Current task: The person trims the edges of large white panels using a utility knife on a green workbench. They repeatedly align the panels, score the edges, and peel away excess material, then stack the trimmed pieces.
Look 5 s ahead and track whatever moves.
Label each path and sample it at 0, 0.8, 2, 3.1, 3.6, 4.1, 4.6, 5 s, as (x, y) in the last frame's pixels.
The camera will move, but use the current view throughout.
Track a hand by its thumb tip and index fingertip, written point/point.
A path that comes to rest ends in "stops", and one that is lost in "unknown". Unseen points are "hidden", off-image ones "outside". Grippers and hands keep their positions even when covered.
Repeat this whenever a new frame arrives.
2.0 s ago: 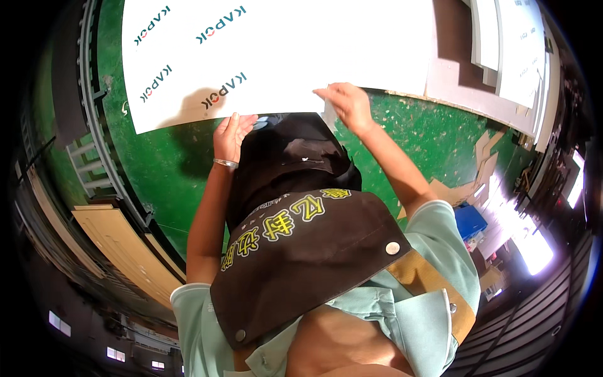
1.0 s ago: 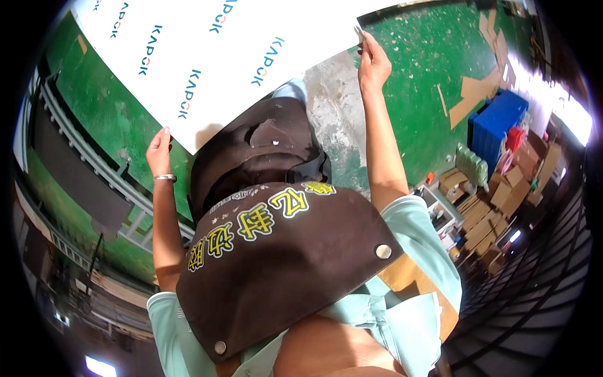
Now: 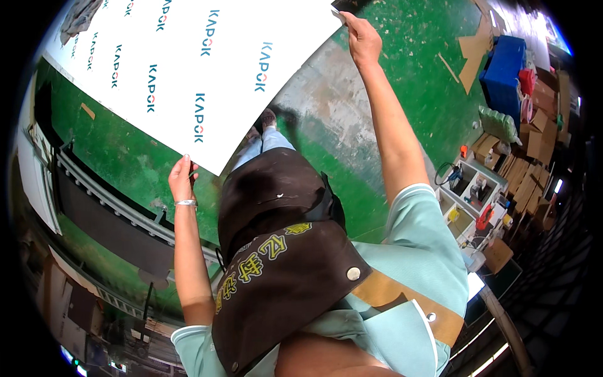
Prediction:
large white KAPOK panel: (184, 61) (173, 67) (204, 90) (167, 4) outside hidden hidden hidden
metal utility knife blade: (336, 13) (303, 46) (224, 148) (220, 117) outside hidden hidden hidden
left hand: (186, 155)/(190, 158) (184, 172)/(191, 170) (198, 109)/(199, 118) (131, 47)/(136, 53) outside unknown
right hand: (350, 24)/(343, 14) (317, 63)/(306, 49) (247, 153)/(235, 147) (229, 129)/(236, 117) outside unknown

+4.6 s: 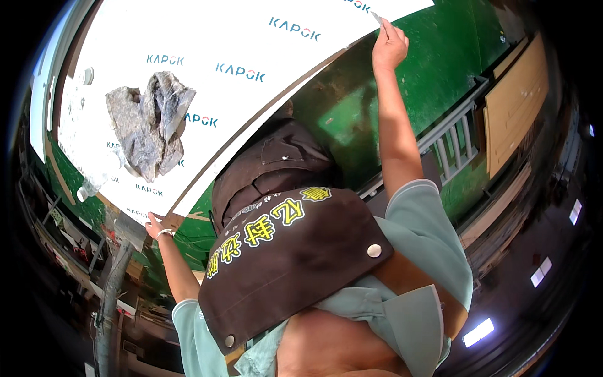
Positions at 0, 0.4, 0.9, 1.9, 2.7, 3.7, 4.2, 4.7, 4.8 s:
large white KAPOK panel: (203, 71) (164, 118) (130, 200) (127, 226) (121, 229) (101, 217) (99, 205) stops
metal utility knife blade: (376, 17) (238, 121) (147, 250) (128, 281) (135, 286) (104, 279) (87, 265) (62, 245) (66, 248)
left hand: (148, 210)/(151, 218) (139, 234)/(144, 236) (134, 259)/(136, 258) (123, 273)/(125, 274) (92, 260)/(92, 256) (79, 256)/(79, 257) (66, 243)/(67, 241) (56, 234)/(57, 232) (56, 233)/(57, 230)
right hand: (380, 30)/(377, 22) (246, 128)/(239, 123) (154, 252)/(148, 251) (131, 281)/(128, 281) (137, 287)/(136, 286) (107, 282)/(106, 281) (88, 267)/(87, 266) (64, 248)/(62, 246) (66, 249)/(65, 247)

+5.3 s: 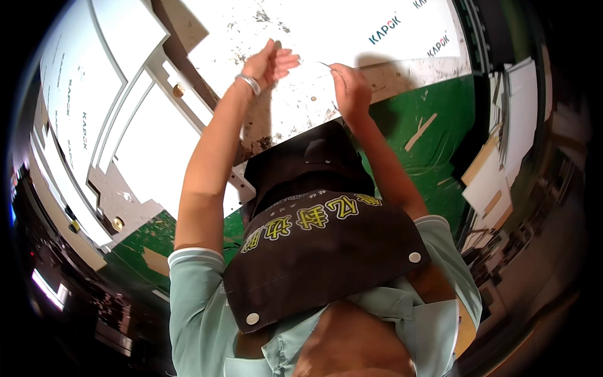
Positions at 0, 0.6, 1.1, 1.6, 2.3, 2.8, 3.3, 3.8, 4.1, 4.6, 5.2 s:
metal utility knife blade: (325, 65) (290, 73) (281, 69) (278, 60) outside outside hidden hidden hidden hidden outside
left hand: (274, 40)/(293, 51) (261, 69)/(288, 63) (256, 69)/(280, 63) (254, 67)/(279, 61) (260, 42)/(277, 39) unknown
right hand: (330, 74)/(329, 69) (304, 73)/(298, 72) (292, 67)/(287, 66) (289, 59)/(282, 57) outside outside unknown

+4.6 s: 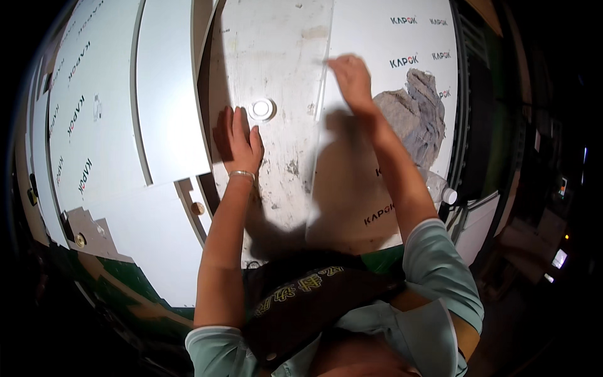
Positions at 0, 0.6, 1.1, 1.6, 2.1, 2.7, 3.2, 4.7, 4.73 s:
metal utility knife blade: (322, 62) (305, 183) (304, 229) (306, 271) (314, 284) (318, 281) (352, 284) (297, 268) (296, 270)
small grey scraper piece: hidden hidden hidden (273, 262) (279, 276) (293, 272) hidden hidden hidden
left hand: (255, 126)/(239, 108) (258, 156)/(247, 139) (253, 195)/(245, 181) (269, 269)/(270, 260) (272, 282)/(273, 272) (287, 276)/(290, 267) (333, 265)/(326, 264) (265, 294)/(275, 290) (264, 294)/(274, 290)
right hand: (337, 60)/(329, 56) (319, 179)/(315, 179) (315, 227)/(316, 226) (312, 269)/(316, 268) (317, 282)/(318, 281) (321, 283)/(317, 281) (354, 289)/(354, 285) (306, 278)/(301, 276) (305, 276)/(302, 274)

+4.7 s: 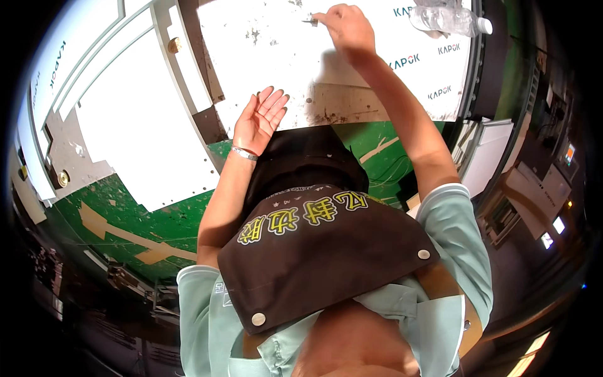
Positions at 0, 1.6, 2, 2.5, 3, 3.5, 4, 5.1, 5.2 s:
metal utility knife blade: (311, 20) hidden hidden hidden hidden hidden hidden (410, 94) (411, 94)
small grey scraper piece: hidden hidden hidden hidden hidden (323, 99) (294, 96) (405, 74) (408, 84)
left hand: (254, 95)/(272, 89) outside outside (330, 20)/(328, 24) (327, 61)/(326, 62) (319, 97)/(339, 100) (292, 95)/(308, 93) (404, 74)/(402, 78) (408, 84)/(405, 89)

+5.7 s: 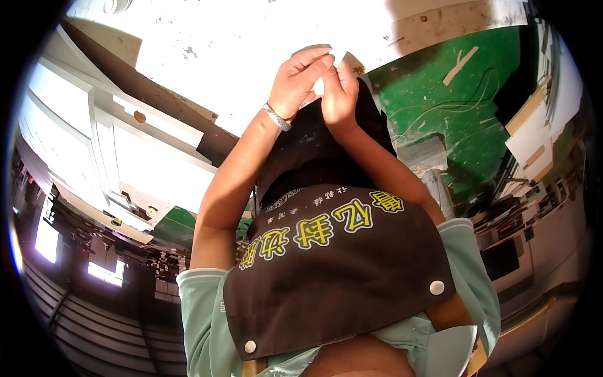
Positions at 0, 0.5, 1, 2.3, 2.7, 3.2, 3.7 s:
metal utility knife blade: (339, 57) (339, 53) (336, 51) (293, 14) outside (279, 182) (247, 243)
small grey scraper piece: (316, 47) (315, 42) (314, 39) (274, 25) hidden hidden hidden
left hand: (327, 59)/(332, 54) (326, 50)/(331, 47) (327, 47)/(330, 44) (262, 35)/(282, 33) (224, 113)/(235, 114) outside (267, 364)/(259, 366)
right hand: (330, 61)/(316, 67) (326, 54)/(318, 65) (324, 51)/(320, 67) (298, 31)/(289, 35) (260, 4)/outside (310, 199)/(298, 173) (256, 246)/(255, 240)

